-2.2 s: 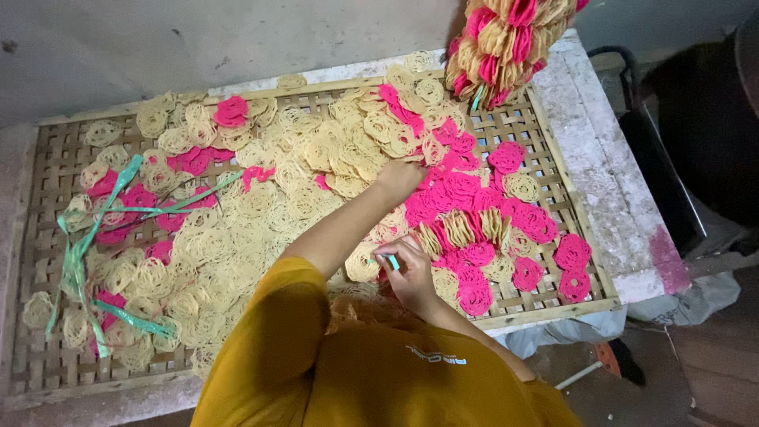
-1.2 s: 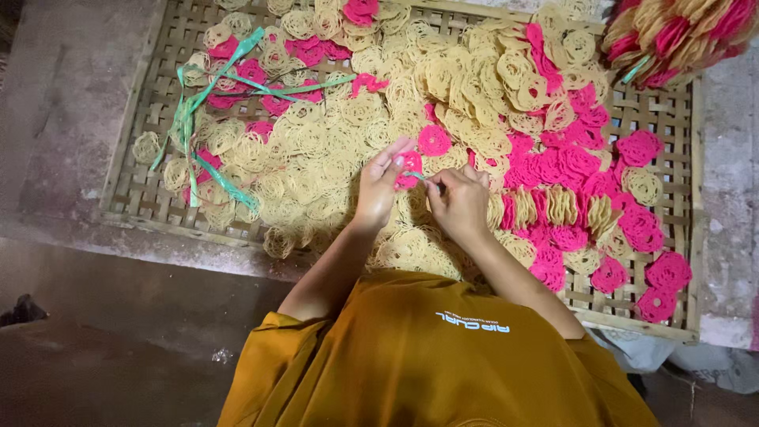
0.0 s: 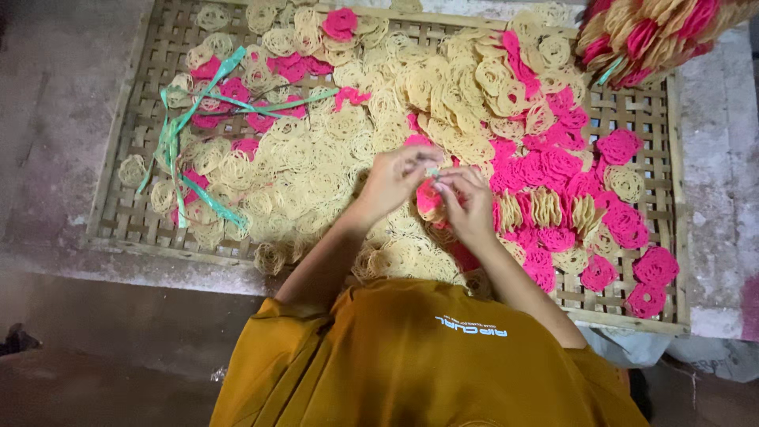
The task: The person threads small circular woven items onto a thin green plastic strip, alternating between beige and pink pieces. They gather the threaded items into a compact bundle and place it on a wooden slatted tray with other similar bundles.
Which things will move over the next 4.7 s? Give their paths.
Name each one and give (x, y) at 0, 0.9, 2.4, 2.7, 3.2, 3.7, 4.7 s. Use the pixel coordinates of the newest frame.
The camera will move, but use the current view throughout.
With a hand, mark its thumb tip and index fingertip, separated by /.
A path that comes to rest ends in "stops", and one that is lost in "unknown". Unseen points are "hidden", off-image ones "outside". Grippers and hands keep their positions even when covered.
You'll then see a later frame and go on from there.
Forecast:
pink woven disc: (417, 142) (414, 145) (431, 203) (437, 213) (442, 209) (429, 207) (426, 203)
pink woven disc: hidden hidden hidden (566, 139) (519, 135) (422, 156) (431, 171)
left hand: (427, 167)/(439, 156) (403, 136)/(416, 132) (479, 175)/(491, 172) (553, 165)/(586, 157) (516, 122)/(514, 130) (401, 158)/(412, 148) (415, 181)/(427, 163)
right hand: (439, 185)/(435, 182) (442, 179)/(442, 181) (446, 200)/(443, 196) (447, 212)/(444, 211) (460, 202)/(452, 200) (432, 185)/(430, 186) (431, 181)/(431, 181)

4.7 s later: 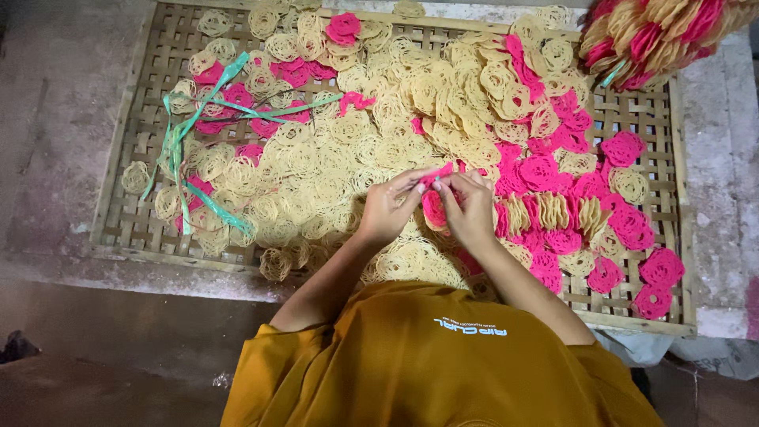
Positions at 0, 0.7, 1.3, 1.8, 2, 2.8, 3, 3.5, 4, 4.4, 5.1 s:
threaded bundle of beige and pink woven discs: (519, 215) (523, 216) (515, 216) (515, 215) (527, 214) (509, 214) (505, 213) (510, 213) (473, 201) (470, 203) (477, 199)
pink woven disc: (438, 176) (427, 199) (423, 202) (421, 203) (426, 210) (429, 212) (419, 206) (421, 200) (383, 185) stops
left hand: (422, 187)/(435, 168) (418, 197)/(423, 191) (411, 205)/(418, 190) (408, 208)/(411, 202) (398, 202)/(406, 198) (414, 213)/(424, 208) (401, 202)/(409, 199) (401, 188)/(412, 187) (355, 166)/(364, 158) (350, 164)/(362, 157) (345, 161)/(355, 159)
right hand: (437, 185)/(437, 186) (427, 204)/(426, 198) (426, 204)/(430, 201) (417, 214)/(418, 204) (459, 208)/(460, 192) (492, 210)/(499, 199) (606, 241)/(613, 242) (623, 232)/(619, 233) (620, 196)/(618, 199) (600, 194)/(606, 184) (643, 199)/(637, 199)

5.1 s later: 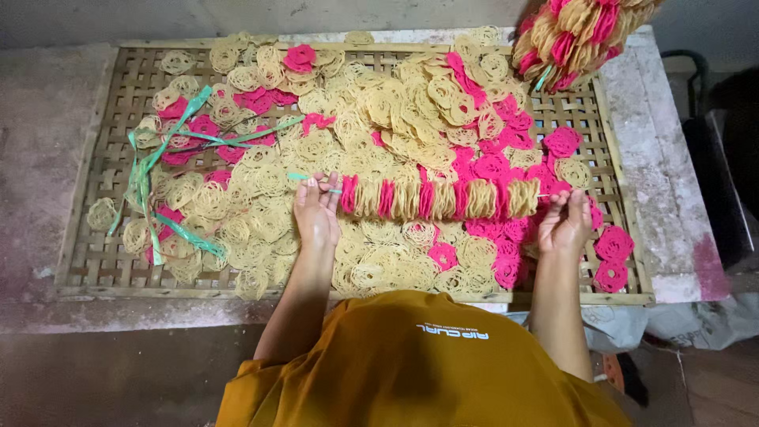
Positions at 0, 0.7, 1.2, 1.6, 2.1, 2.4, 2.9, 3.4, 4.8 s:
threaded bundle of beige and pink woven discs: (439, 198) (431, 208) (433, 207) (434, 210) (415, 200) (412, 194) (413, 201) (418, 201) (431, 211)
left hand: (311, 177)/(321, 174) (442, 176)/(450, 177) (439, 179)/(446, 179) (430, 185)/(442, 179) (428, 165)/(434, 159) (409, 160)/(419, 156) (400, 171)/(400, 151) (404, 182)/(412, 176) (439, 178)/(450, 179)
right hand: (584, 181)/(579, 182) (451, 162)/(451, 160) (457, 177)/(452, 172) (440, 162)/(441, 160) (425, 183)/(432, 172) (421, 195)/(427, 191) (436, 222)/(429, 217) (434, 221)/(430, 216) (461, 175)/(456, 172)

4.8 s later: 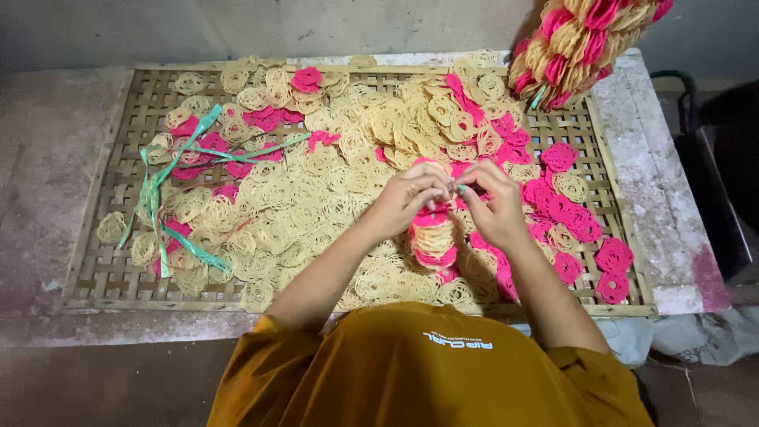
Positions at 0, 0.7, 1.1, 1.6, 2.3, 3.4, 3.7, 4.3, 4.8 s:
threaded bundle of beige and pink woven discs: (434, 223) (435, 229) (433, 232) (427, 219) (413, 219) (418, 215) (416, 212) (419, 197) (499, 202)
left hand: (441, 191)/(451, 192) (436, 196)/(441, 201) (428, 206)/(439, 194) (432, 197)/(442, 193) (417, 194)/(420, 185) (391, 186)/(424, 197) (381, 175)/(420, 182) (383, 156)/(421, 164) (477, 181)/(493, 181)
right hand: (463, 188)/(457, 185) (438, 196)/(444, 187) (440, 198)/(440, 189) (445, 183)/(450, 188) (425, 207)/(432, 192) (434, 214)/(432, 215) (443, 213)/(454, 196) (459, 199)/(469, 176) (554, 213)/(517, 190)

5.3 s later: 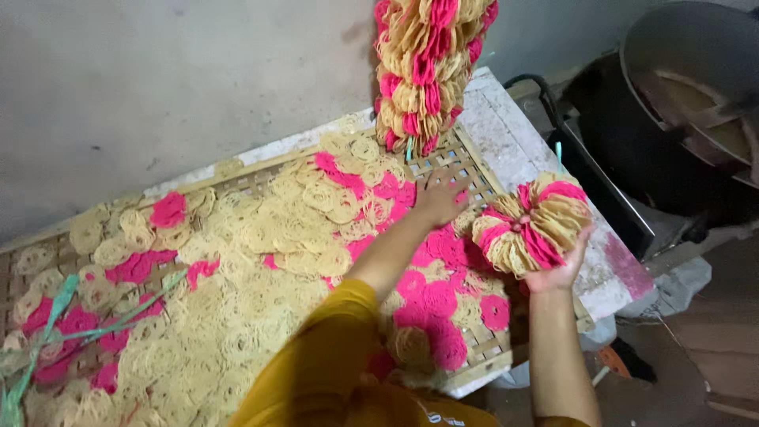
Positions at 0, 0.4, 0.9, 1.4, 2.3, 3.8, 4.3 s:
threaded bundle of beige and pink woven discs: (530, 224) (473, 150) (469, 162) (463, 167) stops
left hand: (477, 200)/(476, 176) (462, 271)/(461, 246) (448, 225)/(456, 203) (442, 229)/(448, 216) (367, 225)/(371, 200) (316, 414)/(317, 401) outside/(294, 396)
right hand: (600, 224)/(554, 196) (441, 153)/(464, 152) (439, 199)/(459, 157) (434, 191)/(438, 158) (393, 200)/(396, 185) (164, 405)/(149, 398) (102, 370)/(95, 358)

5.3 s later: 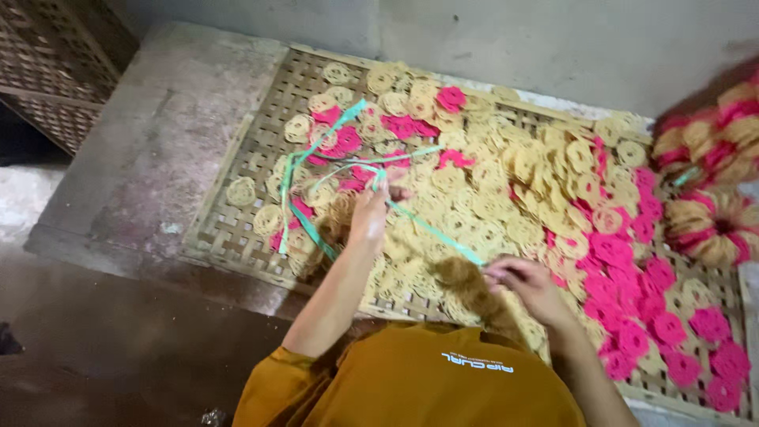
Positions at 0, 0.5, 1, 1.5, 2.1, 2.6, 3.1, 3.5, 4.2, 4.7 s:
green plastic strip: (429, 228) (559, 269) (611, 308) (688, 367) (648, 324) (657, 341) (660, 332) (653, 322) (631, 309) (636, 310)
stack of beige woven discs: (540, 168) (540, 168) (540, 168) (540, 168) (540, 168) (544, 173) (526, 200) (508, 214) hidden hidden
left hand: (384, 179)/(402, 173) (444, 194)/(467, 196) (508, 239)/(515, 234) (627, 331)/(637, 324) (556, 291)/(558, 298) (587, 186)/(591, 153) (565, 203)/(570, 176) (502, 229)/(492, 185) (512, 276)/(516, 263) (528, 302)/(536, 293)
right hand: (497, 272)/(487, 271) outside unknown

